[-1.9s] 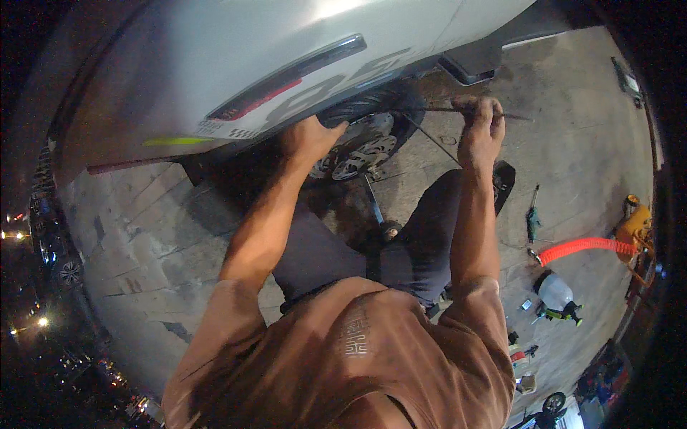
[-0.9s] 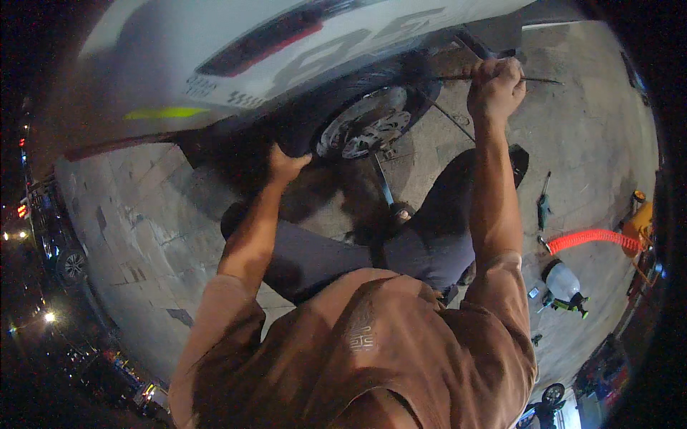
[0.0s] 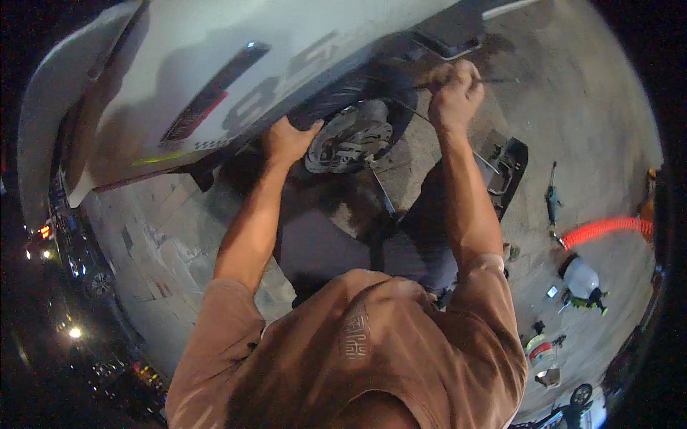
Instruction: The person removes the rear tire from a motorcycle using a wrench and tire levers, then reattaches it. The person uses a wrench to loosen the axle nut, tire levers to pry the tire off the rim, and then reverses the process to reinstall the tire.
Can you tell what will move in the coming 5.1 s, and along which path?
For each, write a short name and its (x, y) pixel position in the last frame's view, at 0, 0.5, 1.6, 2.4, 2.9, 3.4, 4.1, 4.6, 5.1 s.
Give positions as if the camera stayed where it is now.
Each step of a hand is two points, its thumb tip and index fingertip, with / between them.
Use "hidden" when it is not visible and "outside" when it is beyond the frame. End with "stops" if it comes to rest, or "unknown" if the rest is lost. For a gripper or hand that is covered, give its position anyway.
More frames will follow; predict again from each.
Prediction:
dark flat tire lever: (453, 84) (451, 60) (544, 268) (455, 212) (352, 154) (353, 123) (335, 129) (338, 129) (328, 126)
long steel tire lever: (421, 116) (421, 116) (454, 139) (468, 122) (470, 122) (468, 125) (465, 132) stops
left hand: (320, 123)/(292, 104) (389, 94)/(396, 62) (412, 119)/(407, 83) (411, 107)/(402, 84) (414, 107)/(401, 81) (413, 108)/(408, 82) stops
right hand: (461, 60)/(449, 76) (447, 50)/(434, 60) (569, 288)/(561, 266) (441, 295)/(453, 266) (340, 166)/(331, 160) (350, 108)/(331, 94) (331, 134)/(309, 122) (327, 132)/(310, 121) (318, 131)/(306, 127)

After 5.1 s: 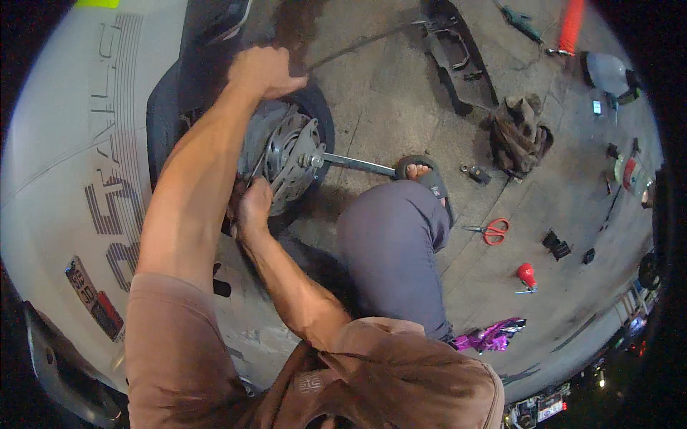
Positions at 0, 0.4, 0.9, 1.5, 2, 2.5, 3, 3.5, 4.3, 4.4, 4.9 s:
long steel tire lever: (360, 44) (347, 39) (356, 54) (348, 48) (351, 59) (341, 51) (333, 59) (331, 61) (329, 51) (332, 45) (318, 55)
right hand: (256, 178)/(242, 187) (249, 169)/(238, 171) (254, 183)/(237, 193) (258, 178)/(244, 195) (252, 169)/(236, 176) (249, 166)/(238, 166) (256, 185)/(243, 196) (252, 186)/(237, 198) (252, 186)/(237, 197) (251, 186)/(237, 193) (251, 178)/(237, 187)

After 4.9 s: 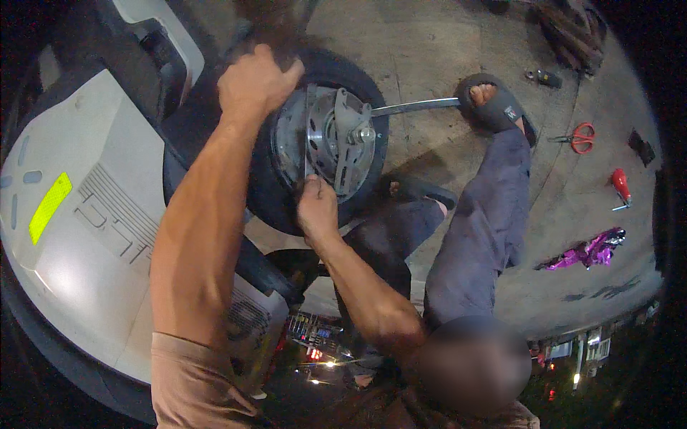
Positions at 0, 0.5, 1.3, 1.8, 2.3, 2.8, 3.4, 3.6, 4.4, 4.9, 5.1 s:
dark flat tire lever: (308, 156) (308, 153) (408, 65) (433, 14) hidden hidden hidden hidden hidden hidden hidden
long steel tire lever: (304, 21) (304, 16) (339, 10) (358, 1) outside (288, 49) stops
black rubber scooter tire: (313, 139) (314, 140) (311, 143) (317, 140) (301, 102) (289, 186) (307, 168) (307, 161) (311, 157) (327, 183) (336, 180)
left hand: (297, 60)/(259, 58) (297, 59)/(259, 57) (302, 67)/(266, 64) (310, 62)/(275, 59) (313, 54)/(284, 52) (311, 200)/(294, 208) (327, 187)/(297, 177) (331, 185)/(319, 175) (324, 183)/(292, 179) (376, 190)/(338, 191) (381, 162)/(343, 167)
right hand: (310, 174)/(302, 185) (311, 170)/(301, 184) (423, 96)/(432, 101) (481, 13)/(482, 9) outside (271, 50)/(223, 44) (275, 142)/(273, 133) (281, 137)/(284, 126) (276, 112)/(257, 113) (341, 193)/(321, 206) (335, 201)/(322, 205)

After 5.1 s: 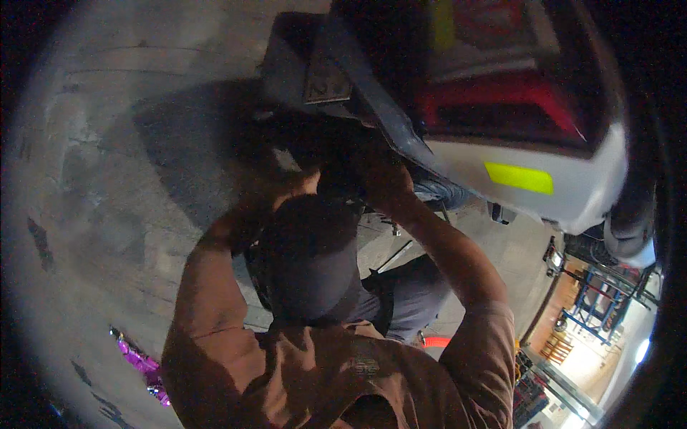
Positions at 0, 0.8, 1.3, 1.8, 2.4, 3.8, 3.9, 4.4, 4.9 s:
dark flat tire lever: (390, 263) (390, 263) (390, 263) (390, 263) (390, 263) (390, 263) (390, 263) (390, 263) (362, 252)
black rubber scooter tire: (354, 172) (356, 178) (362, 169) (366, 168) (366, 167) (430, 204) (436, 206) (411, 198) (411, 197)
left hand: (324, 199)/(322, 152) (346, 209)/(350, 168) (353, 197)/(348, 161) (352, 195)/(338, 146) (353, 195)/(348, 148) (419, 205)/(450, 181) (426, 209)/(458, 191) (431, 210)/(436, 189) (439, 208)/(441, 188)
right hand: (360, 177)/(356, 154) (359, 186)/(353, 160) (365, 175)/(359, 156) (370, 172)/(363, 150) (375, 187)/(361, 164) (433, 231)/(435, 234) (438, 233)/(441, 236) (445, 232)/(450, 229) (349, 276)/(355, 279)

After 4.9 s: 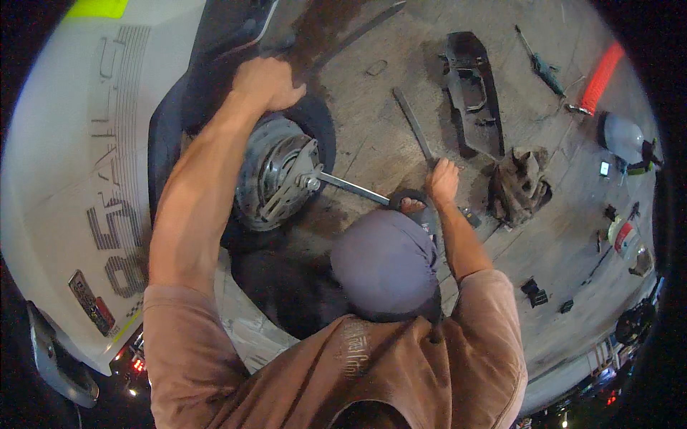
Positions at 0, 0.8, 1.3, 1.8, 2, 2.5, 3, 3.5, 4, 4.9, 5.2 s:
dark flat tire lever: (418, 134) (386, 161) (225, 203) (242, 167) (260, 157) (271, 150) (261, 165) (277, 141) (318, 148) (389, 65) (377, 71)
long steel tire lever: (343, 45) (340, 52) (336, 69) (339, 72) (342, 75) (343, 72) (332, 69) (332, 66) (323, 61) stops
right hand: (433, 172)/(442, 165) (410, 203)/(418, 194) (209, 226)/(206, 226) (222, 185)/(209, 180) (239, 169)/(224, 167) (259, 159)/(237, 166) (243, 177)/(233, 187) (249, 168)/(246, 170) (298, 192)/(296, 197) (398, 93)/(396, 96) (380, 93)/(406, 96)

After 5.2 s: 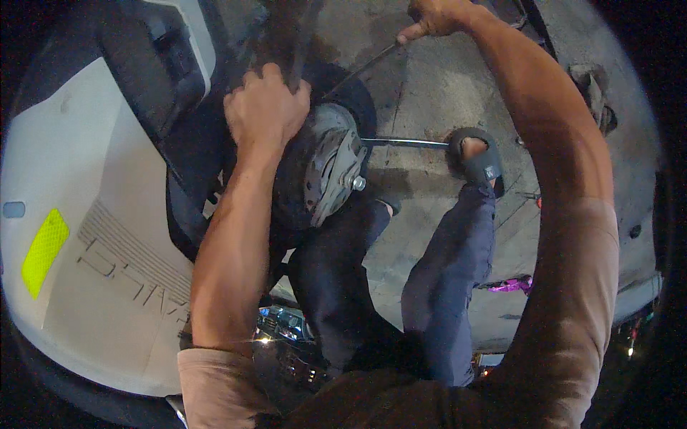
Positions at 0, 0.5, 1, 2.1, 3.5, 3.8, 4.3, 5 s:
dark flat tire lever: (376, 59) (351, 45) (343, 39) (575, 40) hidden hidden hidden hidden
long steel tire lever: (305, 38) (304, 30) (292, 11) (431, 8) outside stops
shiny chrome tire lever: (407, 143) (407, 143) (407, 143) (407, 143) (404, 123) (415, 123) (485, 80) (458, 118)
left hand: (296, 83)/(267, 76) (295, 83)/(264, 79) (285, 81)/(261, 77) (461, 41)/(453, 42) (326, 200)/(277, 208) (322, 195)/(278, 189) (307, 209)/(267, 198) (322, 210)/(274, 209)
right hand: (396, 41)/(428, 29) (363, 17)/outside (350, 15)/outside (582, 80)/(578, 79) (446, 116)/(448, 107) (477, 86)/(485, 76) (523, 72)/(525, 63) (477, 79)/(475, 65)

